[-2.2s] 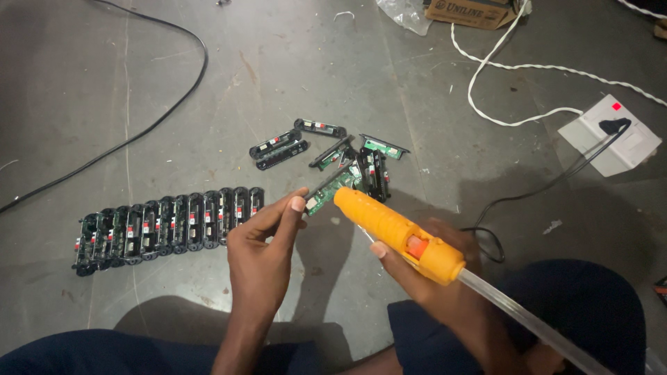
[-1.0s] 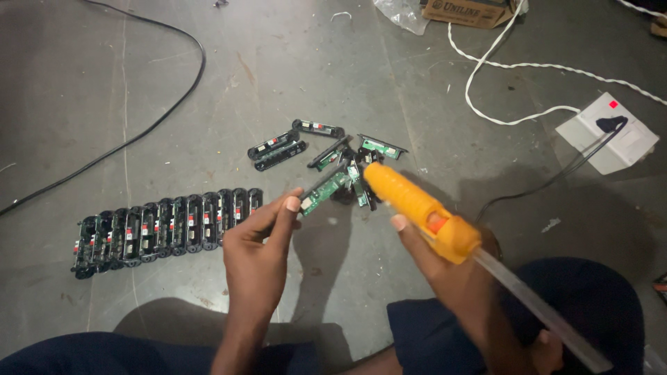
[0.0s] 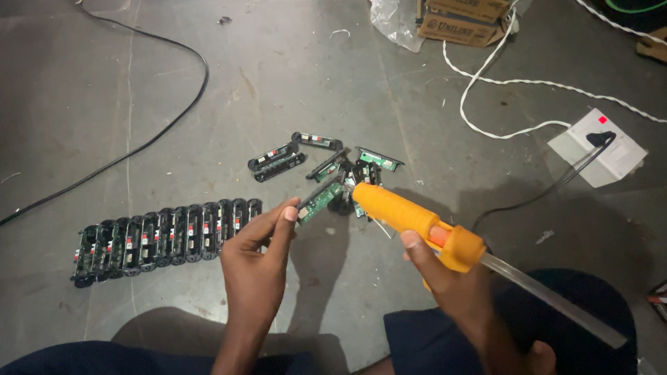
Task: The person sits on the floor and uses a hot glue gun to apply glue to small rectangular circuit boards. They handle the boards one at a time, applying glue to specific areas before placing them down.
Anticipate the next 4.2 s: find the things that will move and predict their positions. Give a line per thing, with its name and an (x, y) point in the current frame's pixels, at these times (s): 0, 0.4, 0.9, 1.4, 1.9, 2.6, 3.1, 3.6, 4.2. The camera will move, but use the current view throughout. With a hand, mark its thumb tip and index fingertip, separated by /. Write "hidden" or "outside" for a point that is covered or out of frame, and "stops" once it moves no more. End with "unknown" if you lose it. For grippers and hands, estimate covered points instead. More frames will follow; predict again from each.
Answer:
yellow hot glue gun: (419, 225) (417, 226) (413, 225) (412, 229) (472, 205) (391, 246) (394, 243) (394, 244) (388, 249)
green circuit board with black faceplate: (320, 199) (325, 200) (322, 198) (315, 200) (307, 197) (314, 200) (328, 202) (328, 204) (322, 202)
left hand: (292, 215)/(293, 202) (297, 216)/(297, 202) (295, 214)/(296, 199) (290, 213)/(290, 200) (278, 210)/(279, 199) (287, 212)/(289, 200) (301, 218)/(303, 205) (300, 217)/(301, 205) (294, 215)/(293, 203)
right hand: (409, 239)/(411, 235) (404, 243)/(413, 246) (402, 242)/(412, 246) (398, 247)/(409, 246) (497, 222)/(453, 220) (381, 267)/(387, 258) (383, 264)/(388, 251) (379, 264)/(388, 259) (378, 271)/(388, 264)

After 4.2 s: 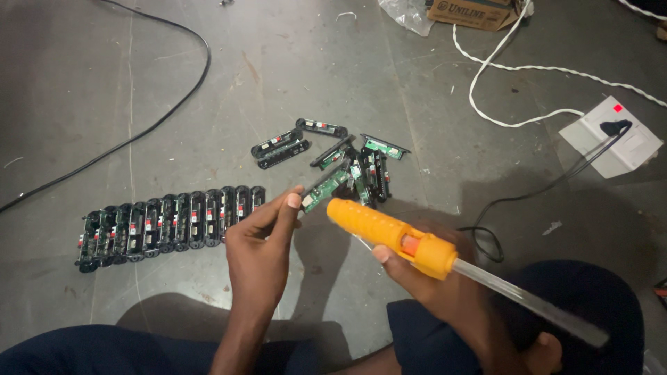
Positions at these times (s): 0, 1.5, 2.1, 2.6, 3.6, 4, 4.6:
yellow hot glue gun: (393, 236) (451, 201) (452, 197) (422, 206) (428, 204) (420, 215) (401, 228)
green circuit board with black faceplate: (325, 187) (271, 218) hidden hidden hidden hidden hidden
green circuit board with black faceplate: (283, 154) (283, 154) (283, 154) (262, 164) (298, 223) (301, 213) (303, 208)
left hand: (296, 200)/(295, 188) (252, 238)/(265, 245) (276, 189)/(270, 189) (245, 173)/(243, 153) (308, 218)/(292, 187) (305, 217)/(290, 186) (300, 216)/(289, 177)
right hand: (382, 259)/(392, 251) (444, 206)/(431, 209) (442, 202)/(430, 206) (412, 216)/(406, 221) (414, 215)/(413, 220) (412, 230)/(404, 237) (395, 244)/(387, 250)

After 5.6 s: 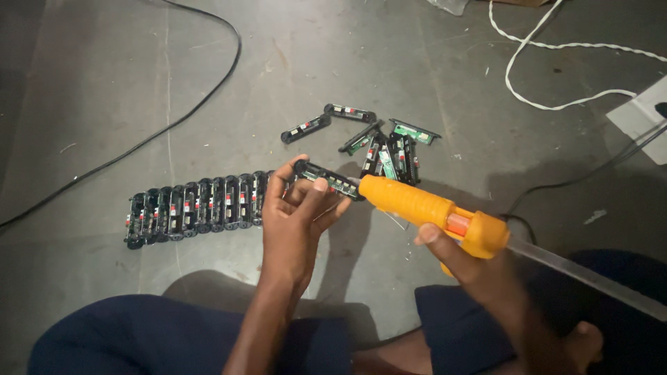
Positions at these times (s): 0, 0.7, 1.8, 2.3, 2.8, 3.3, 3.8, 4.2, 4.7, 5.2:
left hand: (323, 184)/(306, 158) (336, 188)/(317, 152) (339, 191)/(323, 157) (338, 190)/(320, 156) (335, 190)/(317, 155) (330, 187)/(312, 152) (325, 185)/(307, 150) (320, 184)/(301, 147) (321, 185)/(303, 148) (329, 188)/(309, 150)
right hand: (426, 235)/(422, 235) (417, 239)/(425, 217) (414, 245)/(422, 234) (416, 243)/(423, 233) (416, 245)/(425, 234) (413, 245)/(426, 235) (416, 245)/(425, 234) (416, 243)/(426, 234) (416, 242)/(431, 239) (416, 242)/(426, 235)

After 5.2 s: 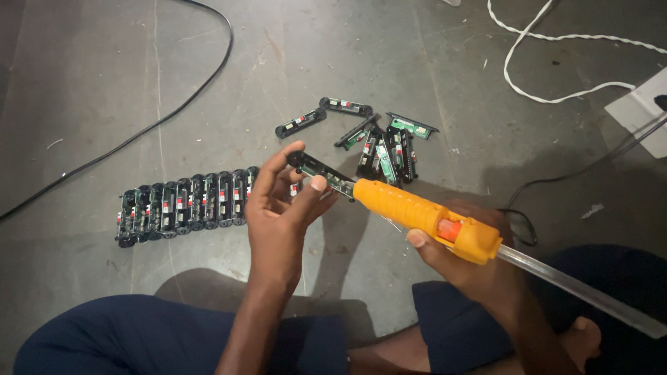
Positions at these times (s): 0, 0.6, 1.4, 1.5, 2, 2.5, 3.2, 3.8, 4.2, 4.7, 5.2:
yellow hot glue gun: (427, 218) (426, 218) (427, 220) (427, 220) (423, 221) (422, 222) (421, 222) (422, 220) (498, 193) (464, 169) (444, 170)
green circuit board with black faceplate: (322, 174) (328, 178) (332, 181) (328, 180) (322, 178) (318, 176) (318, 176) (310, 171) (299, 166) (331, 173) (360, 190)
left hand: (323, 183)/(302, 144) (331, 186)/(312, 147) (333, 188)/(316, 148) (329, 186)/(312, 147) (323, 187)/(306, 146) (319, 184)/(298, 142) (318, 183)/(299, 142) (307, 179)/(285, 139) (289, 172)/(266, 144) (321, 185)/(301, 163) (347, 202)/(335, 177)
right hand: (413, 238)/(423, 230) (412, 239)/(424, 234) (412, 240)/(420, 229) (412, 241)/(421, 230) (410, 243)/(421, 233) (407, 242)/(420, 234) (408, 243)/(419, 233) (410, 240)/(423, 231) (524, 202)/(472, 216) (430, 194)/(438, 189) (411, 196)/(420, 190)

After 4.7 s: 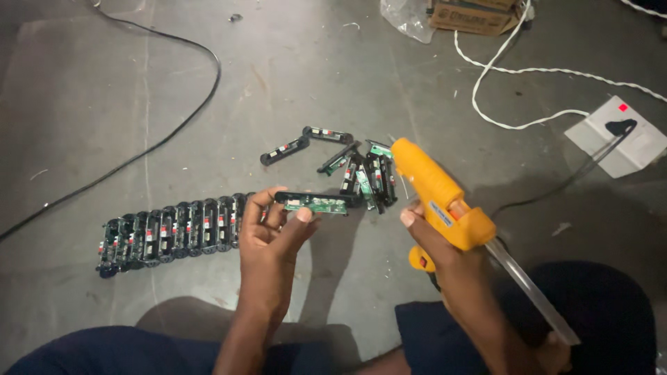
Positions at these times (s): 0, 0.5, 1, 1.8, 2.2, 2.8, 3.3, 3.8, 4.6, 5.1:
yellow hot glue gun: (440, 196) (421, 198) (429, 191) (400, 220) (394, 225) (398, 223) (410, 220) stops
green circuit board with black faceplate: (316, 202) (344, 217) (362, 231) (306, 190) (302, 191) (305, 191) (310, 195) (312, 195) (316, 196) (310, 195)
left hand: (306, 214)/(287, 192) (331, 229)/(320, 205) (337, 237)/(353, 232) (286, 203)/(294, 189) (276, 202)/(298, 204) (285, 202)/(297, 189) (287, 202)/(302, 191) (288, 203)/(301, 190) (292, 205)/(305, 191) (287, 204)/(300, 189)
right hand: (410, 220)/(418, 215) (392, 223)/(401, 217) (399, 217)/(406, 210) (385, 241)/(396, 237) (382, 247)/(390, 240) (387, 247)/(395, 238) (398, 243)/(399, 238) (396, 249)/(398, 238) (397, 254)/(392, 237) (396, 249)/(405, 234)

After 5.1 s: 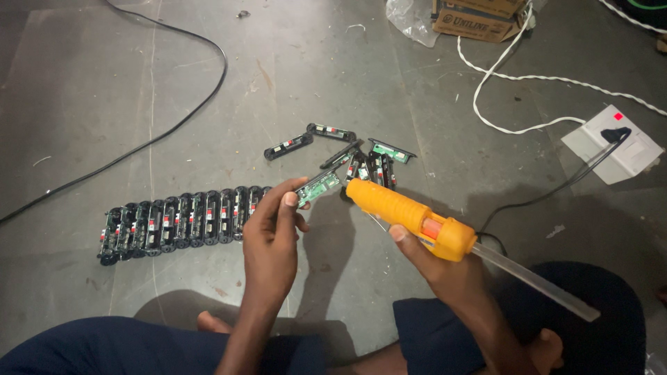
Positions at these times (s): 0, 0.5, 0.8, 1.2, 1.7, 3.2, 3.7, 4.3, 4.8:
yellow hot glue gun: (412, 219) (413, 217) (412, 217) (459, 205) (400, 227) (397, 233) (453, 198) (388, 235) (389, 235)
green circuit board with black faceplate: (316, 187) (319, 188) (315, 188) (302, 178) (319, 182) (330, 187) (321, 178) (332, 182) (334, 181)
left hand: (293, 195)/(306, 181) (296, 196)/(308, 184) (291, 196)/(304, 182) (283, 192)/(294, 176) (303, 201)/(308, 183) (308, 204)/(316, 185) (304, 199)/(304, 181) (316, 204)/(314, 187) (317, 205)/(314, 187)
right hand: (396, 243)/(405, 229) (397, 241)/(406, 230) (393, 248)/(396, 230) (460, 210)/(436, 221) (386, 248)/(393, 235) (380, 251)/(391, 243) (439, 211)/(435, 225) (372, 252)/(384, 244) (369, 250)/(386, 246)

